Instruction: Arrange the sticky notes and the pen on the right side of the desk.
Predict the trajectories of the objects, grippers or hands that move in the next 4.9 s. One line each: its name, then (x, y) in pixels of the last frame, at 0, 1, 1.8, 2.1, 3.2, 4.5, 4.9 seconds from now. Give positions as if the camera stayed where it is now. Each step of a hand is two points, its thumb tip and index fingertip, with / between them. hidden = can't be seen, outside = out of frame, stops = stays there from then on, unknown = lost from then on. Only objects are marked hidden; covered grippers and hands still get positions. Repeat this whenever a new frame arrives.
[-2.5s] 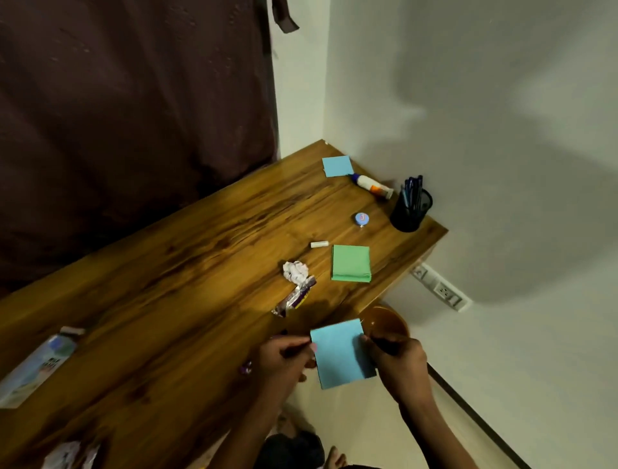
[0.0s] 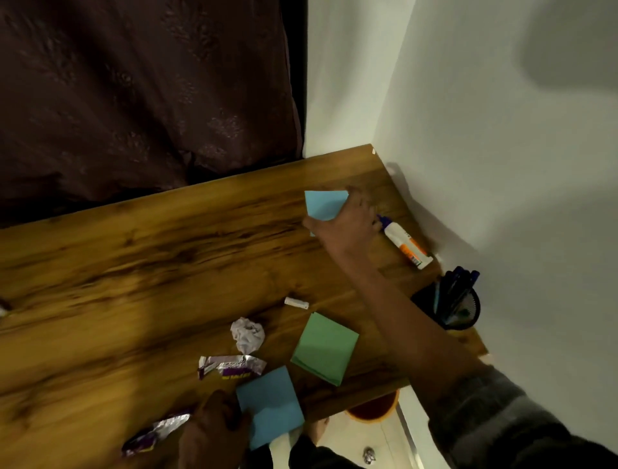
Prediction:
blue sticky note pad: (271, 406) (246, 419) (241, 422) (242, 422) (260, 414) (267, 409) (263, 406)
thin blue sticky note: (325, 206) (260, 407) (257, 404) (256, 405) hidden hidden hidden
green sticky note pad: (325, 348) (325, 348) (325, 348) (325, 348) (313, 347) (315, 388) (321, 383)
left hand: (250, 415)/(235, 414) (239, 419)/(237, 409) (232, 417)/(232, 397) (234, 418)/(234, 396) (239, 423)/(234, 409) (243, 415)/(236, 406) (226, 409)/(215, 399)
right hand: (302, 219)/(347, 192) (228, 450)/(285, 385) (223, 439)/(277, 382) (222, 441)/(278, 379) (297, 383)/(313, 312) (309, 426)/(290, 350) (290, 365)/(292, 333)

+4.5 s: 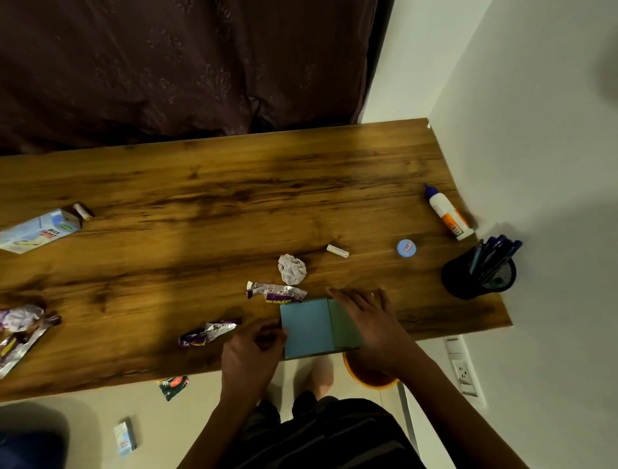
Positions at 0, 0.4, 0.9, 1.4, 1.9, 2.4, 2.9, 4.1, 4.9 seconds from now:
silver and purple candy wrapper: (276, 292) (276, 292) (274, 292) (174, 273) (158, 283) stops
crumpled white paper ball: (292, 269) (292, 269) (289, 265) (252, 258) (207, 281) stops
white glue bottle with blue cap: (448, 213) (448, 213) (448, 213) (448, 213) (448, 213) (448, 213) (448, 213) (440, 200) (332, 229)
left hand: (284, 331)/(278, 324) (271, 322)/(261, 314) (255, 288)/(252, 280) (142, 294)/(140, 289) (115, 321)/(112, 316) (176, 306)/(176, 299) (296, 343)/(295, 334) (307, 346)/(302, 357) (292, 332)/(288, 333)
right hand: (339, 351)/(332, 285) (332, 295)/(337, 269) (279, 279)/(282, 255) (238, 268)/(248, 243) (194, 290)/(202, 264) (222, 292)/(242, 263) (344, 351)/(354, 341) (440, 204)/(446, 207) (323, 219)/(339, 221)

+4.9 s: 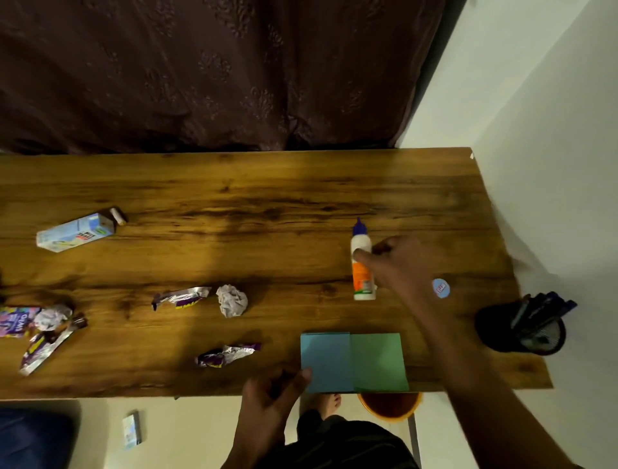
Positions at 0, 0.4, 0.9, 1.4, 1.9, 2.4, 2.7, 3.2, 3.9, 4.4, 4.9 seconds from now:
white glue bottle with blue cap: (362, 262) (309, 288) stops
blue glue stick with yellow cap: hidden hidden outside outside outside outside outside (20, 329) (245, 303) (287, 290) (284, 295)
left hand: (313, 375)/(309, 372) (283, 379)/(288, 379) (227, 402)/(246, 407) (34, 467)/(69, 461) outside outside outside outside (228, 327)/(233, 322) (290, 298)/(282, 304) (291, 307)/(283, 308)
right hand: (355, 252)/(371, 257) (295, 282)/(316, 287) (272, 265)/(303, 277) (56, 366)/(117, 336) outside outside/(7, 382) outside/(14, 383) outside (203, 338)/(228, 337) (296, 327)/(311, 324) (299, 340)/(314, 330)

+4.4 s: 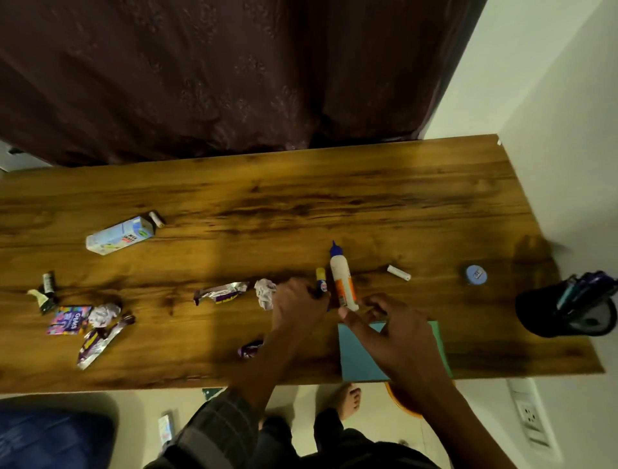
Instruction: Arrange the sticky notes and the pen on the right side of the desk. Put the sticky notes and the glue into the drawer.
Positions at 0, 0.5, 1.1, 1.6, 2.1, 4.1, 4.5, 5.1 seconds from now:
blue glue stick with yellow cap: (322, 282) (291, 294) stops
wooden desk drawer: hidden hidden hidden (349, 369) (345, 365) hidden (395, 441) (395, 441)
left hand: (328, 288)/(319, 295) (331, 296)/(322, 299) (278, 406)/(293, 412) (235, 394)/(275, 391) (248, 375)/(283, 362) unknown
right hand: (344, 311)/(355, 310) (345, 325)/(356, 317) (321, 433)/(328, 441) (380, 401)/(358, 395) (419, 372)/(386, 359) unknown

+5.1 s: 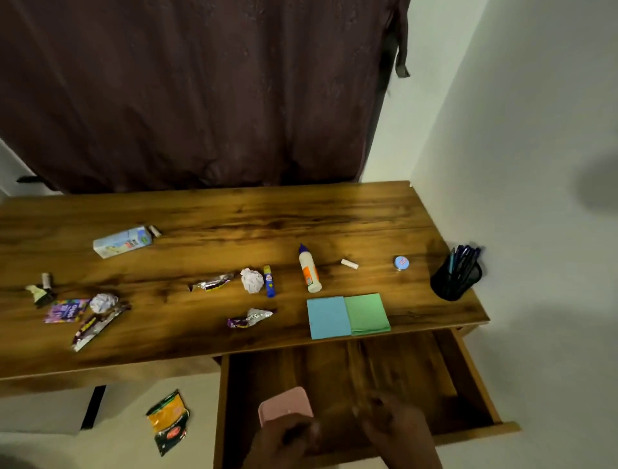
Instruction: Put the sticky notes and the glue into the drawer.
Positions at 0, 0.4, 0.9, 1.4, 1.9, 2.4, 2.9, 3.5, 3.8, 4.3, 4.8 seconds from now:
blue sticky note pad: (328, 317) (328, 317) (323, 318) (327, 341) (346, 396) (336, 406) (332, 405) (342, 402) (346, 402) (347, 404) (364, 404)

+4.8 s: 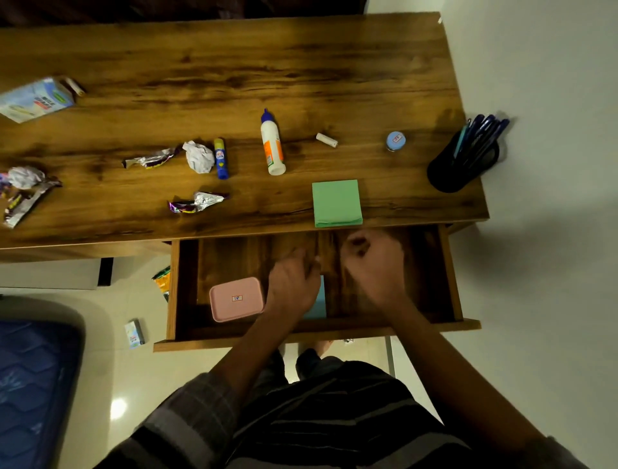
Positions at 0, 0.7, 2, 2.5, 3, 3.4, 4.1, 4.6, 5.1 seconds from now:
blue sticky note pad: (313, 300) (313, 300) (310, 296) (311, 296) (300, 294) stops
green sticky note pad: (337, 203) (332, 227) (342, 294) (341, 294) (348, 298) stops
white glue bottle with blue cap: (272, 144) (272, 144) (272, 144) (272, 144) (272, 144) (271, 144) (308, 190) (388, 271) (387, 277)
blue glue stick with yellow cap: (221, 158) (221, 158) (221, 158) (221, 158) (221, 158) (220, 157) (260, 163) (341, 291) (368, 286)
left hand: (316, 257)/(309, 248) (317, 212)/(318, 213) (306, 297)/(298, 275) (310, 295)/(300, 270) (251, 226)/(247, 221) (210, 146)/(202, 154) (257, 158)/(248, 153) (345, 282)/(336, 262) (377, 285)/(373, 267)
right hand: (345, 247)/(347, 239) (350, 220)/(357, 218) (356, 293)/(359, 274) (344, 295)/(350, 272) (293, 227)/(301, 215) (258, 145)/(280, 148) (301, 202)/(314, 197) (386, 283)/(398, 291) (385, 287)/(399, 293)

